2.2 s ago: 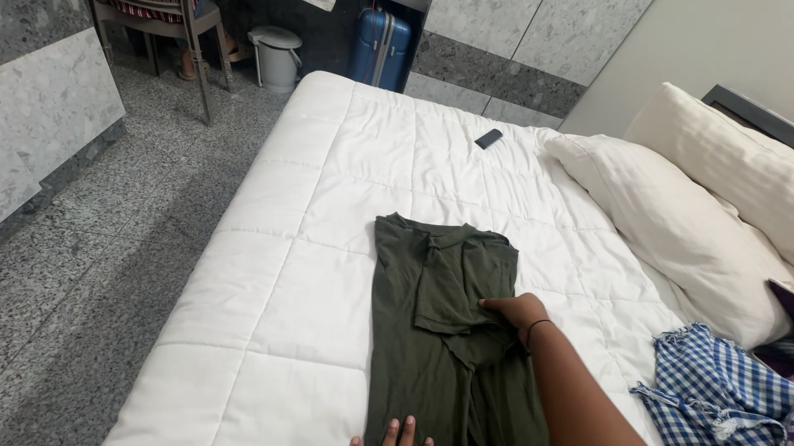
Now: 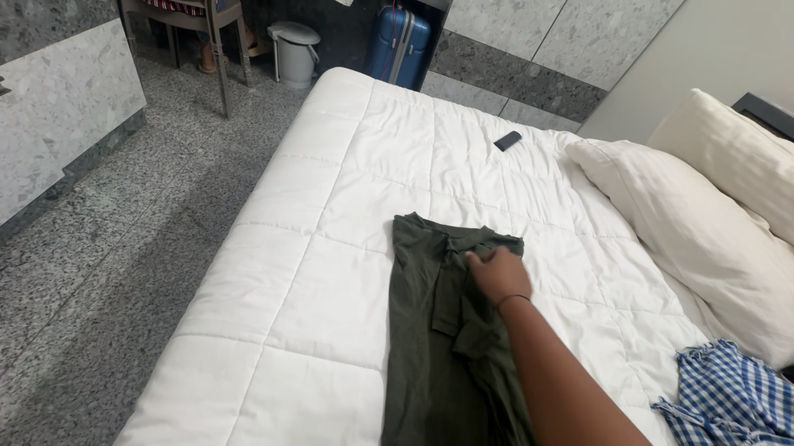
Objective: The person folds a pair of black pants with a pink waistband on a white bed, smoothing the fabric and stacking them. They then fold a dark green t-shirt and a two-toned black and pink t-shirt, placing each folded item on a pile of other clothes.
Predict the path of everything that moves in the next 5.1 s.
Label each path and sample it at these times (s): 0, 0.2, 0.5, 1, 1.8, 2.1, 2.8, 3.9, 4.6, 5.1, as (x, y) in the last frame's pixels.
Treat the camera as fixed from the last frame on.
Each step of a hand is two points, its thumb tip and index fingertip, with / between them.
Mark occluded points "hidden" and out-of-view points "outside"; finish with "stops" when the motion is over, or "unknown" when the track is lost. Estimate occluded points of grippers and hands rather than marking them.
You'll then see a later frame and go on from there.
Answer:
dark green t-shirt: (449, 353) (457, 349) (449, 344) (464, 366) (471, 420) (469, 433) (445, 405) (426, 382) (464, 425) (440, 398)
right hand: (472, 259)/(493, 262) (486, 255)/(488, 257) (469, 248)/(471, 248) (517, 423)/(520, 415) outside outside outside outside outside outside

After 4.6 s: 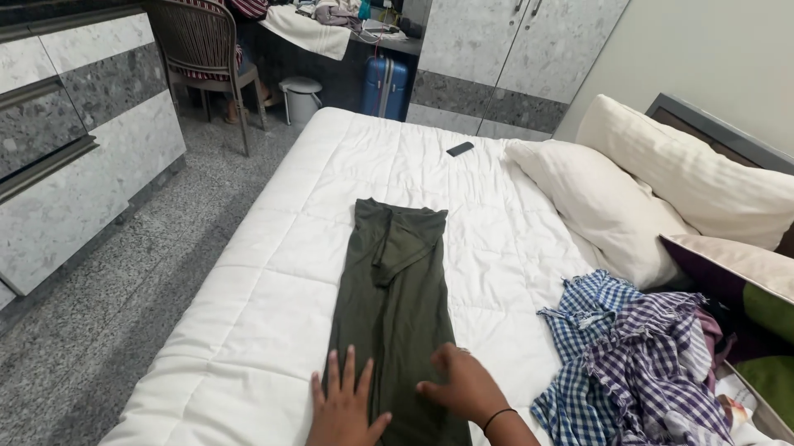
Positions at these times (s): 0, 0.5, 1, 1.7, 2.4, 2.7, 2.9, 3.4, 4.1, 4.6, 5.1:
dark green t-shirt: (397, 322) (388, 315) (390, 323) (386, 339) (385, 321) (388, 319) (387, 322) (387, 310) (371, 316) (382, 318) (374, 315)
right hand: (424, 393)/(440, 366) (436, 398)/(459, 392) (442, 438)/(450, 432) outside (434, 346)/(440, 350) (438, 345)/(440, 356) (445, 337)/(447, 349) (379, 357)/(390, 318) (365, 363)/(374, 318) (426, 347)/(440, 310) (395, 373)/(404, 328)

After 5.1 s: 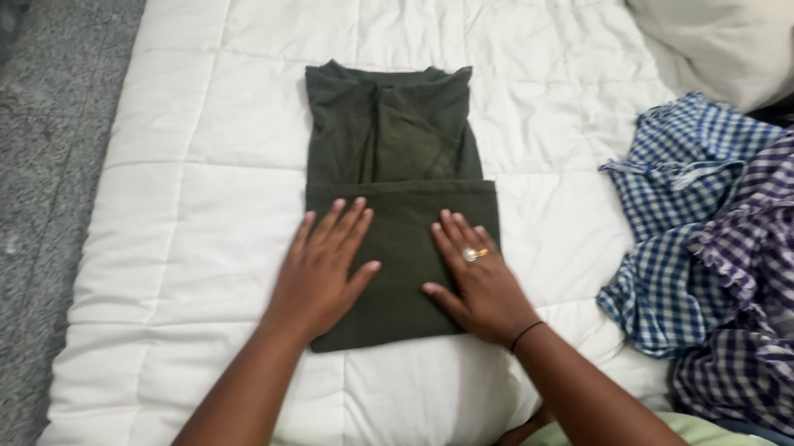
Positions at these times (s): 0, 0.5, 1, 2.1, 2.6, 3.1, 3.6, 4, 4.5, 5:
dark green t-shirt: (397, 204) (407, 204) (410, 199) (412, 194) (413, 213) (405, 221) (403, 214) (414, 223) (417, 220) (409, 210)
left hand: (372, 259)/(368, 209) (312, 245)/(343, 190) (321, 231)/(345, 215) (342, 216)/(336, 211) (336, 260)/(332, 258) (343, 256)/(339, 252) (332, 209)/(319, 230) (343, 214)/(328, 251) (329, 208)/(321, 240) (394, 254)/(368, 191)
right hand: (428, 278)/(438, 219) (504, 242)/(484, 186) (506, 240)/(476, 220) (476, 232)/(488, 240) (504, 254)/(500, 239) (498, 255)/(501, 261) (498, 187)/(497, 209) (509, 200)/(496, 226) (522, 202)/(505, 209) (432, 228)/(440, 179)

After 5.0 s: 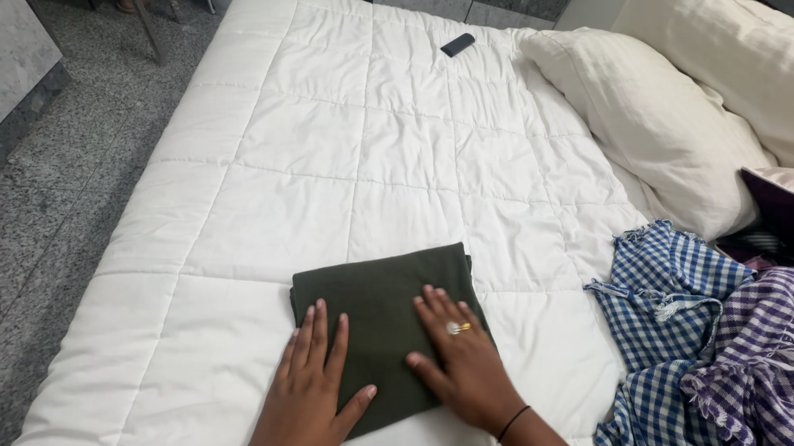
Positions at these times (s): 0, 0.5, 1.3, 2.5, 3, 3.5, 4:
dark green t-shirt: (387, 334) (375, 333) (388, 334) (386, 315) (386, 320) (387, 328) (374, 324)
left hand: (373, 386)/(344, 316) (343, 356)/(319, 300) (394, 396)/(363, 336) (387, 321)/(340, 278) (400, 327)/(354, 282) (404, 319)/(359, 277) (408, 311)/(382, 266)
right hand: (412, 355)/(418, 300) (434, 323)/(435, 277) (471, 311)/(482, 275) (441, 288)/(454, 251) (423, 320)/(420, 280) (438, 290)/(428, 265) (417, 312)/(413, 275)

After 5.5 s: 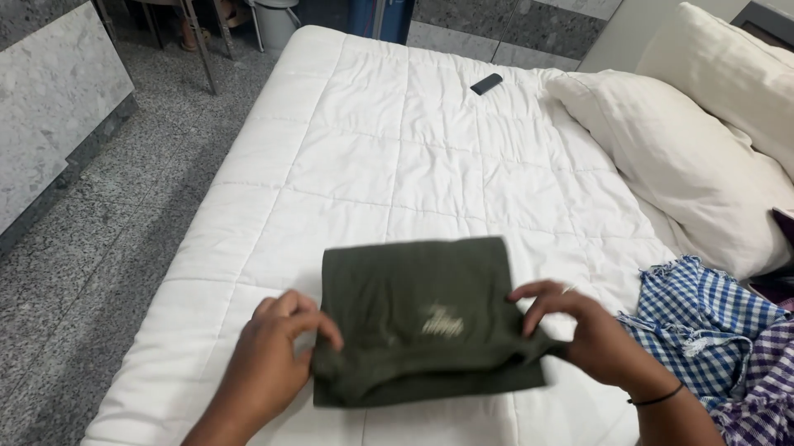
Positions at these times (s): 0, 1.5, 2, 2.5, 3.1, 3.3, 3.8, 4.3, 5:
dark green t-shirt: (424, 320) (400, 352) (403, 356) (403, 350) stops
left hand: (321, 348)/(332, 340) (402, 371)/(354, 309) (382, 363)/(370, 311) (367, 340)/(352, 294) (391, 412)/(381, 323) (407, 410)/(385, 314) (378, 365)/(372, 314) (394, 368)/(388, 320) (398, 377)/(387, 324)
right hand: (538, 343)/(535, 328) (417, 365)/(446, 301) (438, 350)/(441, 297) (460, 329)/(480, 286) (417, 369)/(429, 309) (435, 346)/(447, 295) (425, 360)/(437, 308) (420, 356)/(424, 305) (415, 366)/(426, 310)

